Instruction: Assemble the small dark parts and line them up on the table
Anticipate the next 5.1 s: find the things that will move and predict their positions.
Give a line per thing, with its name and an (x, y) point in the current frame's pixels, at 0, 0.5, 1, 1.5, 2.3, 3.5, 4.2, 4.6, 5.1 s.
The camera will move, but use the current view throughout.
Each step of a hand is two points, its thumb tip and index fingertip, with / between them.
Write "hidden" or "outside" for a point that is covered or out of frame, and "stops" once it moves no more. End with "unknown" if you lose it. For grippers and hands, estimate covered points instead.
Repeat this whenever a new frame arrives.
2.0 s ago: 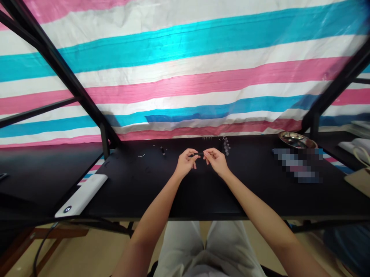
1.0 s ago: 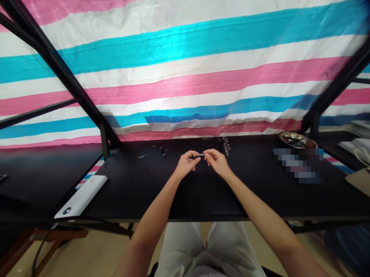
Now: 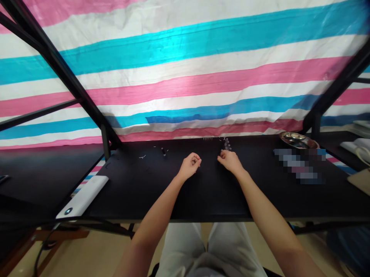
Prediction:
small black rod part: (163, 151) (163, 151) (163, 151) (163, 151) (162, 148) (198, 158) (200, 158) (199, 159) (197, 160)
small grey sleeve part: (164, 155) (164, 155) (164, 155) (164, 155) hidden hidden (204, 157) (203, 158) (201, 159)
left hand: (202, 160)/(199, 160) (201, 163)/(202, 162) (201, 163)/(202, 163) (201, 163)/(202, 164) (166, 154)/(163, 147) (198, 159)/(197, 157) (196, 157)/(197, 159) (197, 157)/(197, 163) (194, 155)/(196, 166)
right hand: (218, 158)/(219, 159) (223, 155)/(222, 158) (226, 159)/(226, 159) (228, 158)/(229, 161) (228, 161)/(231, 160) (204, 159)/(204, 158) stops

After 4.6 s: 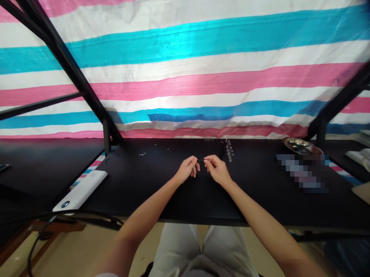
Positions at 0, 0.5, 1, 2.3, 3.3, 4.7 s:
small black rod part: (200, 160) (198, 160) (197, 156) (202, 164) (225, 162) hidden
small grey sleeve part: (204, 159) (202, 160) (203, 156) (204, 165) hidden (234, 165)
left hand: (198, 158)/(197, 164) (195, 156)/(196, 167) (198, 160)/(196, 159) (202, 165)/(201, 162) (198, 163)/(197, 162) (225, 174)/(227, 161)
right hand: (206, 162)/(205, 161) (206, 162)/(204, 160) (210, 159)/(209, 156) (204, 167)/(204, 168) (226, 164)/(225, 164) (232, 167)/(236, 164)

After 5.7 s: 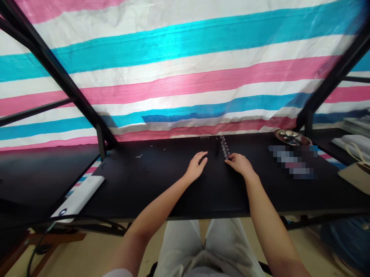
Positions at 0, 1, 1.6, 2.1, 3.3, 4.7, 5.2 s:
small black rod part: (204, 157) (200, 155) (201, 155) (202, 156) (203, 155) (159, 148) (160, 148)
small grey sleeve part: (227, 159) (212, 160) (207, 158) (206, 157) (199, 152) hidden hidden
left hand: (206, 159)/(208, 153) (202, 154)/(198, 155) (200, 153)/(196, 154) (200, 154)/(200, 155) (205, 156)/(203, 158) (163, 152)/(160, 153) (164, 155)/(160, 154)
right hand: (226, 161)/(228, 159) (212, 162)/(211, 162) (210, 162)/(209, 162) (209, 160)/(208, 158) (209, 161)/(205, 156) (219, 155)/(215, 154) (231, 154)/(233, 153)

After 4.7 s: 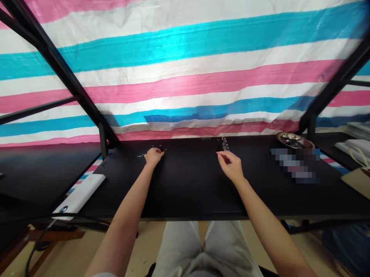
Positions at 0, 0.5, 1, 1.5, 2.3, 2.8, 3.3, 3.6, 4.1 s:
small black rod part: hidden (219, 154) (219, 154) (219, 154) (189, 158) (196, 155) stops
small grey sleeve part: (227, 156) (227, 156) (227, 156) (227, 157) (219, 161) (206, 155) stops
left hand: (164, 152)/(161, 153) (165, 155)/(161, 154) (197, 163)/(198, 158) (219, 158)/(220, 150) (193, 156)/(190, 156) (193, 154)/(191, 155) (193, 155)/(192, 155) (192, 154)/(193, 155) (195, 157)/(196, 157)
right hand: (220, 157)/(217, 155) (233, 156)/(235, 155) (226, 159)/(229, 159) (226, 158)/(229, 159) (220, 163)/(221, 164) (213, 159)/(212, 155) (213, 158)/(211, 154) (214, 158)/(214, 155) (213, 159)/(211, 155)

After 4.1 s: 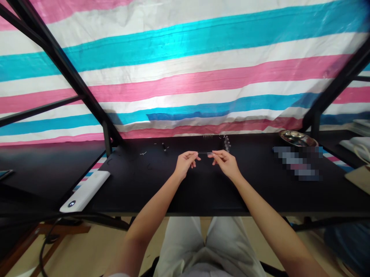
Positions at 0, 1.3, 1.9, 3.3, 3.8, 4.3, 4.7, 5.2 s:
small black rod part: (200, 153) (203, 157) (204, 156) (169, 148) stops
small grey sleeve part: (208, 153) (206, 157) (201, 154) hidden hidden hidden (169, 150) (169, 150)
left hand: (197, 154)/(198, 154) (201, 158)/(201, 156) (200, 156)/(200, 151) (170, 150)/(168, 150) (170, 151)/(168, 151) (174, 155)/(170, 155) (209, 158)/(211, 149) (220, 151)/(220, 150)
right hand: (215, 156)/(213, 152) (213, 157)/(211, 156) (209, 161)/(209, 158) (207, 164)/(204, 161) (207, 165)/(203, 161) (220, 153)/(218, 153) (230, 153)/(232, 152) (228, 152)/(229, 153)

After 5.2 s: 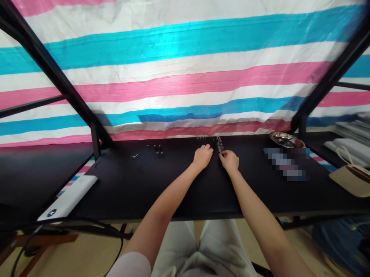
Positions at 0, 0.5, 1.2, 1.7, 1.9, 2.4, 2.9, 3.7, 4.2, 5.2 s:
small black rod part: (212, 149) (198, 154) (190, 157) (190, 157) (189, 158) (190, 159) (193, 159) (182, 155) (167, 150) (165, 149)
small grey sleeve part: (220, 153) (207, 157) (197, 160) (195, 158) (195, 158) (195, 159) (188, 155) (179, 151) hidden hidden
left hand: (212, 154)/(213, 153) (198, 155)/(197, 154) (189, 159)/(189, 156) (188, 158)/(189, 158) (188, 158)/(189, 158) (189, 160)/(190, 159) (194, 161)/(195, 162) (187, 156)/(184, 159) (170, 154)/(168, 155) (170, 154)/(165, 155)
right hand: (220, 154)/(222, 155) (209, 160)/(210, 162) (202, 163)/(202, 164) (205, 161)/(202, 157) (205, 161)/(201, 157) (204, 163)/(201, 158) (200, 166)/(198, 161) (199, 168)/(196, 164) (198, 168)/(195, 166) (201, 165)/(198, 163)

